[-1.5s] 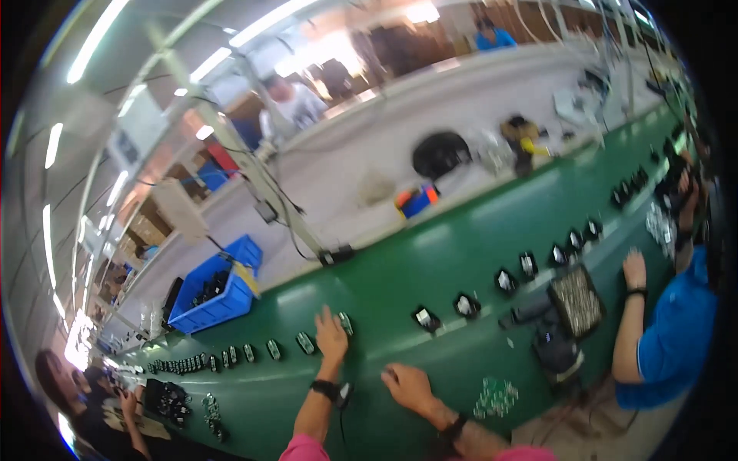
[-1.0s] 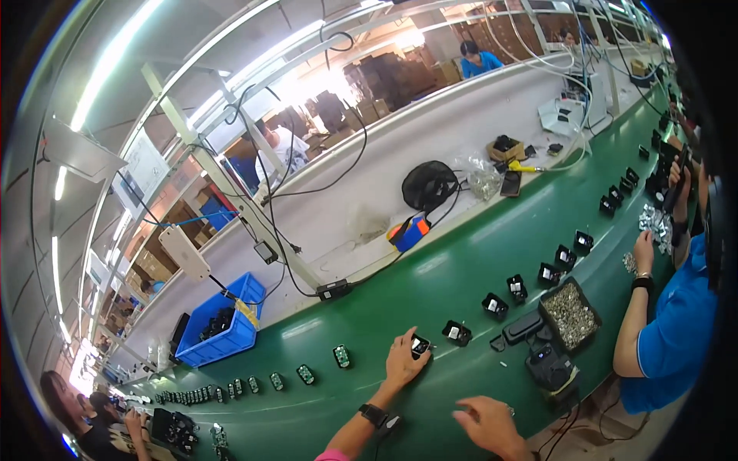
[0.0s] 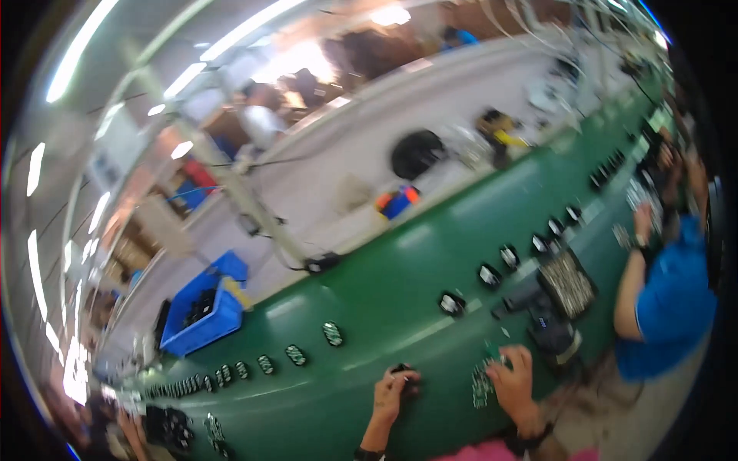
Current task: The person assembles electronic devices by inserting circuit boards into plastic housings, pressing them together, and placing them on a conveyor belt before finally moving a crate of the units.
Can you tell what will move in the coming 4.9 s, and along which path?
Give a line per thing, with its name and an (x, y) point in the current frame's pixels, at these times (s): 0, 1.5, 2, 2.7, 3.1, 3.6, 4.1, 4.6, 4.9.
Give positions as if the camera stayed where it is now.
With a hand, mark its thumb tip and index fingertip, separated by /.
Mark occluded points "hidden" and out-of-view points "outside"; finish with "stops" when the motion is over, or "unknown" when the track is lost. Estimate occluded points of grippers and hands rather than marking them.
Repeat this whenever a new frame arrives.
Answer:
black plastic housing: (406, 380) (443, 393) (438, 393) (427, 389) (433, 392) (431, 392) (427, 391) (390, 358) (378, 349)
green circuit board: (494, 353) (460, 377) (461, 374) (444, 389) (456, 388) (449, 393) (434, 396) (394, 357) (380, 351)
left hand: (400, 377)/(411, 376) (455, 393)/(459, 398) (453, 394)/(458, 391) (440, 393)/(444, 383) (445, 397)/(452, 384) (452, 402)/(451, 379) (450, 407)/(429, 373) (396, 366)/(388, 344) (385, 354)/(379, 335)
right hand: (490, 374)/(494, 367) (476, 376)/(469, 372) (469, 387)/(464, 373) (450, 404)/(446, 385) (455, 393)/(458, 370) (458, 388)/(457, 375) (444, 389)/(445, 384) (403, 359)/(401, 346) (385, 354)/(379, 349)

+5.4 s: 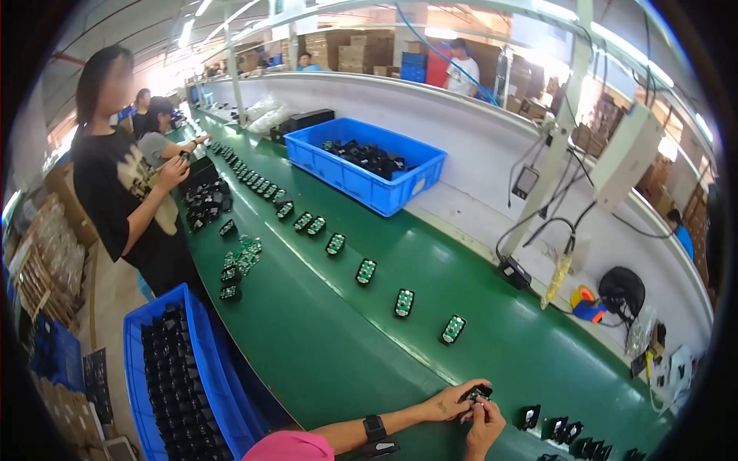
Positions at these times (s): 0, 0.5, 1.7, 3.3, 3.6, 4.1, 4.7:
green circuit board: (476, 398) (469, 397) (465, 410) hidden hidden hidden hidden
left hand: (471, 400)/(487, 380) (460, 403)/(473, 382) (457, 413)/(479, 393) (482, 410)/(493, 392) stops
right hand: (477, 405)/(476, 400) (470, 404)/(469, 404) (468, 419)/(468, 420) (482, 408)/(482, 405) (481, 408)/(482, 409) (484, 407)/(487, 407) (486, 403)/(487, 402)

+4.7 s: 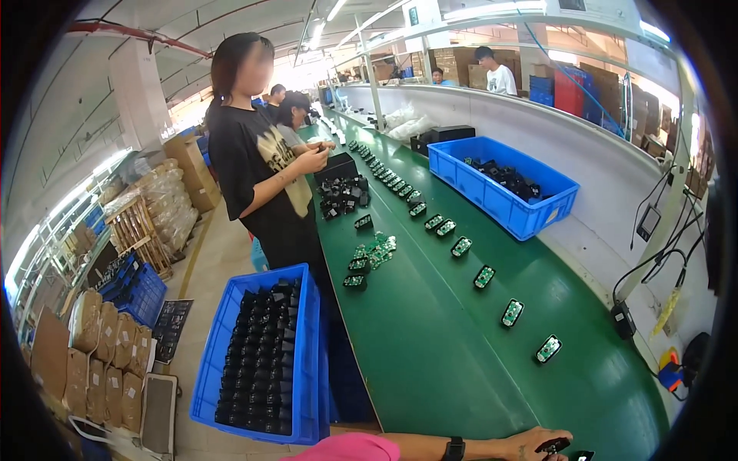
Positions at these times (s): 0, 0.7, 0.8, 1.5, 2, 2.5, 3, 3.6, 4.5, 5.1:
left hand: (552, 455)/(570, 440) (542, 447)/(564, 430) (540, 450)/(562, 433) (535, 448)/(558, 434) (540, 447)/(560, 427) (542, 460)/(568, 436) (541, 453)/(566, 441) (537, 446)/(561, 433) (541, 445)/(552, 436) (540, 446)/(555, 436)
right hand: (556, 453)/(556, 453) (546, 453)/(547, 454) (545, 458)/(546, 458) (541, 456)/(540, 457) (552, 455)/(554, 453) (556, 455)/(550, 458) (555, 454)/outside (552, 450)/(546, 455) (548, 452)/(563, 440) (546, 453)/(562, 439)

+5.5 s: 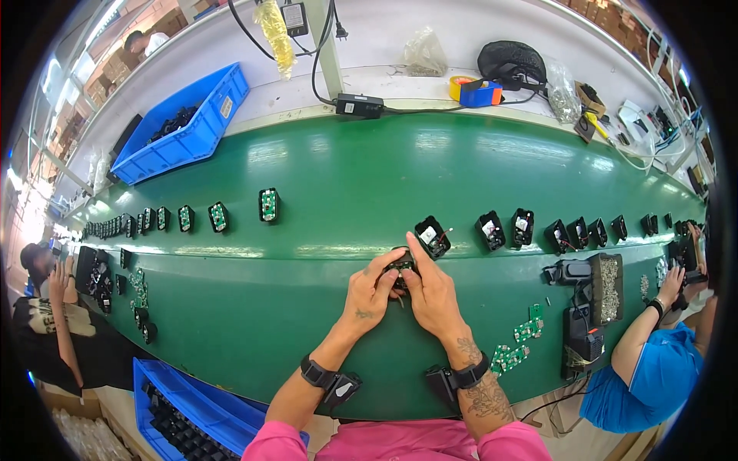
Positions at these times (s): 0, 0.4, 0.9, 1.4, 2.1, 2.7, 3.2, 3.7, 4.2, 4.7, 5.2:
black plastic housing: (401, 271) (399, 271) (395, 269) (311, 195) (301, 204) stops
green circuit board: (401, 270) (399, 266) (394, 266) (311, 194) (301, 203) stops
black plastic housing: (432, 237) (432, 237) (432, 237) (432, 237) (421, 245) (396, 302) (436, 344) (436, 351) (451, 334) (452, 332) (450, 339)
green circuit board: (536, 312) (536, 312) (536, 312) (536, 312) (530, 309) (534, 312) (466, 325) (474, 316) (460, 322) (459, 322) (456, 329)
left hand: (395, 271)/(401, 250) (391, 270)/(396, 249) (386, 267)/(386, 249) (323, 206)/(303, 177) (418, 253)/(394, 211) (399, 277)/(401, 275) (455, 330)/(445, 326) (455, 337)/(445, 332) (456, 335)/(452, 300) (453, 330)/(462, 298) (455, 336)/(467, 307)
right hand: (409, 270)/(410, 237) (404, 271)/(409, 239) (389, 286)/(399, 249) (453, 351)/(464, 334) (510, 327)/(531, 307) (553, 323)/(551, 314) (484, 331)/(484, 319) (488, 324)/(490, 317) (475, 335)/(476, 328) (478, 334)/(473, 325) (466, 325)/(462, 320)

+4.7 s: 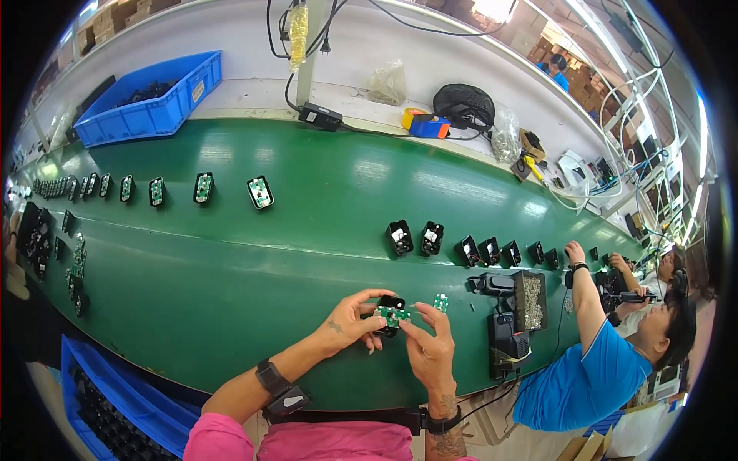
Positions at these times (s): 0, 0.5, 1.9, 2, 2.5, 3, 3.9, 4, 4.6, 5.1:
black plastic housing: (390, 315) (387, 324) (386, 319) (387, 319) (385, 317) (355, 269) (344, 274) stops
green circuit board: (393, 315) (389, 322) (390, 325) (390, 325) (389, 323) (357, 276) (349, 279) (351, 282) (344, 282) (347, 273)
left hand: (386, 323)/(394, 296) (388, 331)/(398, 306) (381, 331)/(399, 303) (381, 332)/(400, 305) (381, 331)/(397, 303) (349, 293)/(346, 251) (346, 279)/(343, 248) (349, 280)/(346, 248) (334, 284)/(339, 254) (339, 281)/(342, 263)
right hand: (410, 330)/(405, 319) (398, 320)/(394, 316) (398, 332)/(401, 331) (398, 332)/(402, 331) (394, 329)/(399, 329) (367, 274)/(367, 275) (355, 281)/(358, 297) (359, 283)/(360, 299) (351, 281)/(358, 291) (350, 281)/(357, 290)

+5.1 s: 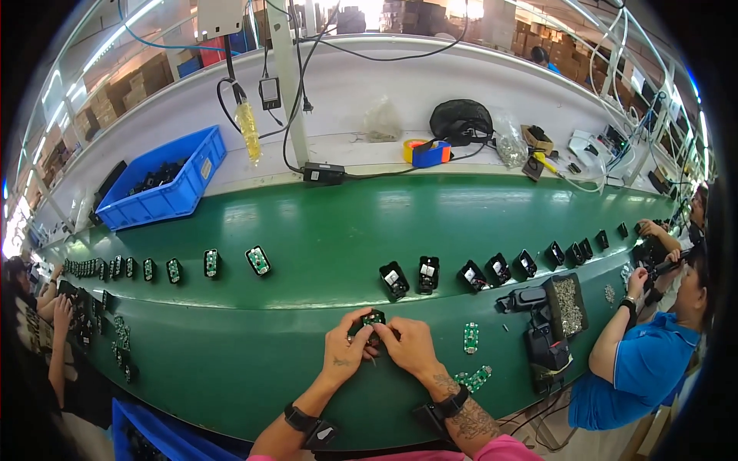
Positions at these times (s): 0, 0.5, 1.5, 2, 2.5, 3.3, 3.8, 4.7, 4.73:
black plastic housing: (370, 326) (374, 330) (361, 323) (375, 321) (367, 320) (304, 260) stops
green circuit board: (372, 320) (374, 322) (361, 322) hidden hidden (304, 259) stops
black plastic housing: (394, 280) (394, 280) (394, 280) (394, 280) (394, 280) (394, 280) (395, 286) (361, 322) (360, 322)
green circuit board: (470, 338) (470, 338) (470, 338) (470, 338) (470, 338) (470, 338) (441, 376) (376, 442) (377, 444)
left hand: (368, 328)/(369, 310) (364, 325)/(364, 313) (353, 317)/(356, 317) (366, 330)/(368, 313) (356, 330)/(359, 312) (310, 278)/(298, 241) (372, 291)/(353, 254) (371, 318)/(378, 297) (369, 317)/(378, 297)
right hand: (378, 327)/(387, 333) (376, 328)/(374, 305) (364, 346)/(369, 308) (374, 338)/(375, 301) (372, 337)/(375, 303) (361, 334)/(364, 317) (438, 327)/(448, 315) (392, 450)/(384, 434) (394, 449)/(384, 433)

